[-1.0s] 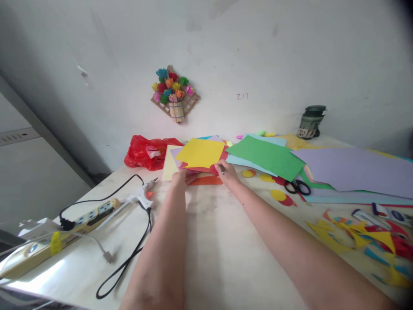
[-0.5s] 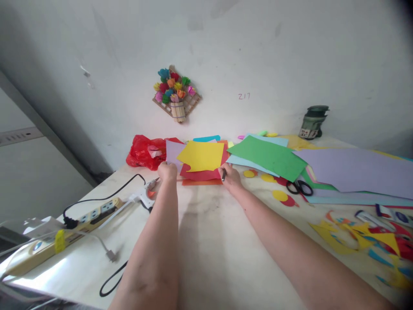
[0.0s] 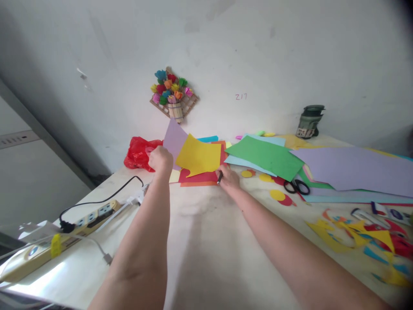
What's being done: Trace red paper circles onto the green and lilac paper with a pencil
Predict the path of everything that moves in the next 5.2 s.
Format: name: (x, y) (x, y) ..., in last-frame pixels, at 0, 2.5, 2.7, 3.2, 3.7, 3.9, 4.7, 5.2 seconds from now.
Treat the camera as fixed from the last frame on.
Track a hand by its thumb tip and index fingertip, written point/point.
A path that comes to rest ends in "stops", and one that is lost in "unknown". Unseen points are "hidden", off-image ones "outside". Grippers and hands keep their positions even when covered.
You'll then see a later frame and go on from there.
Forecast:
lilac paper sheet: (174, 139) (208, 165) (214, 167) (213, 167) (209, 170) (211, 166) (221, 163) (224, 162)
red paper circle: hidden (227, 174) (231, 175) (233, 176) (234, 175) (234, 174) (235, 173) (239, 173)
black pencil: (219, 177) (236, 181) (240, 178) (243, 177) (244, 178) (245, 178) (245, 175) (248, 172)
yellow cut paper sheet: (199, 156) (191, 167) stops
left hand: (167, 152)/(166, 151) (209, 178)/(205, 175) (211, 176)/(212, 175) (200, 174)/(197, 174) (189, 176)/(187, 177) (189, 173)/(189, 174) (219, 182)/(222, 176) (230, 189)/(233, 188)
right hand: (218, 172)/(217, 174) (231, 170)/(229, 173) (235, 170)/(234, 174) (237, 172)/(236, 176) (238, 170)/(237, 175) (239, 169)/(238, 174) (242, 168)/(238, 171) (245, 169)/(241, 171)

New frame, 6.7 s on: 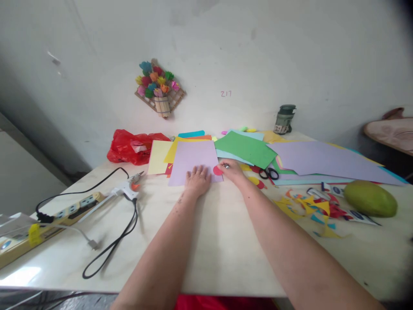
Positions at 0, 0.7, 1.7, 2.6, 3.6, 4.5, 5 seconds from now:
black pencil: (225, 166) (222, 169) (227, 167) hidden (230, 162) (231, 156) (232, 158)
left hand: (210, 175)/(208, 168) (213, 176)/(210, 169) (215, 176)/(211, 170) (215, 177)/(211, 170) (215, 176)/(211, 170) (216, 176)/(209, 169) (215, 178)/(213, 175)

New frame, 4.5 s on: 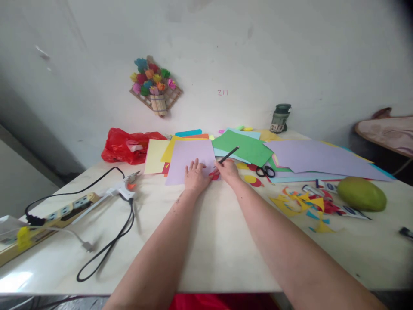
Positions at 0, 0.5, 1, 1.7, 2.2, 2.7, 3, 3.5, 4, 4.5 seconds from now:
left hand: (213, 175)/(206, 168) (212, 177)/(210, 174) (214, 176)/(212, 174) (218, 178)/(211, 173) stops

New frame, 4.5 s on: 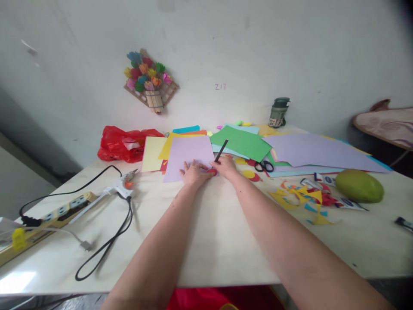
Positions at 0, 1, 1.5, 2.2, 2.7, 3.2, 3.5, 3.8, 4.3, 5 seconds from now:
left hand: (215, 173)/(207, 170) (215, 173)/(207, 170) (215, 173)/(207, 170) (214, 173)/(207, 170) (214, 174)/(207, 170) (214, 174)/(207, 171) (214, 173)/(207, 170) (214, 174)/(207, 170) (214, 173)/(207, 170) (214, 173)/(197, 162)

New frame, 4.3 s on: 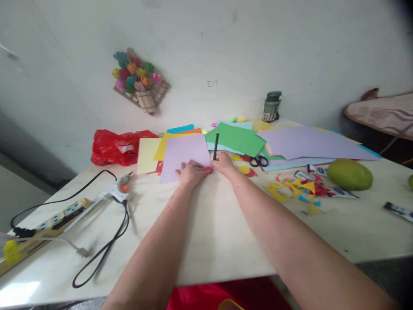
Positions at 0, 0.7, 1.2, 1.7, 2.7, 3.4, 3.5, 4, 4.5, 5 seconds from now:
left hand: (210, 171)/(203, 169) (209, 171)/(192, 161) stops
right hand: (212, 162)/(211, 164) (206, 161)/(206, 160) (201, 162)/(204, 164) (200, 163)/(204, 164) (201, 162)/(205, 163) (204, 161)/(206, 162) (205, 161)/(207, 162) (201, 158)/(204, 160) (200, 162)/(205, 165) (200, 163)/(206, 165)

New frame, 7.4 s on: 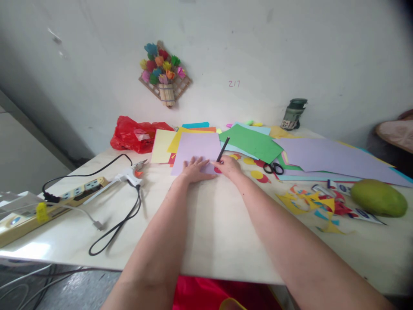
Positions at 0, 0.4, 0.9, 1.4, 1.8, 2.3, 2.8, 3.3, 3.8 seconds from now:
black pencil: (223, 150) (223, 150) (222, 150) (222, 150) (222, 149) (223, 150) (225, 149) (236, 146) (231, 147)
left hand: (215, 177)/(209, 160) (215, 177)/(210, 161) (216, 178)/(212, 165) (215, 178)/(214, 168) unknown
right hand: (212, 162)/(216, 164) (212, 163)/(216, 164) (212, 163)/(215, 164) (212, 164)/(215, 164) (213, 165)/(216, 165) (215, 166)/(217, 167) (219, 166)/(218, 166) (221, 157)/(221, 160) (217, 156)/(219, 158)

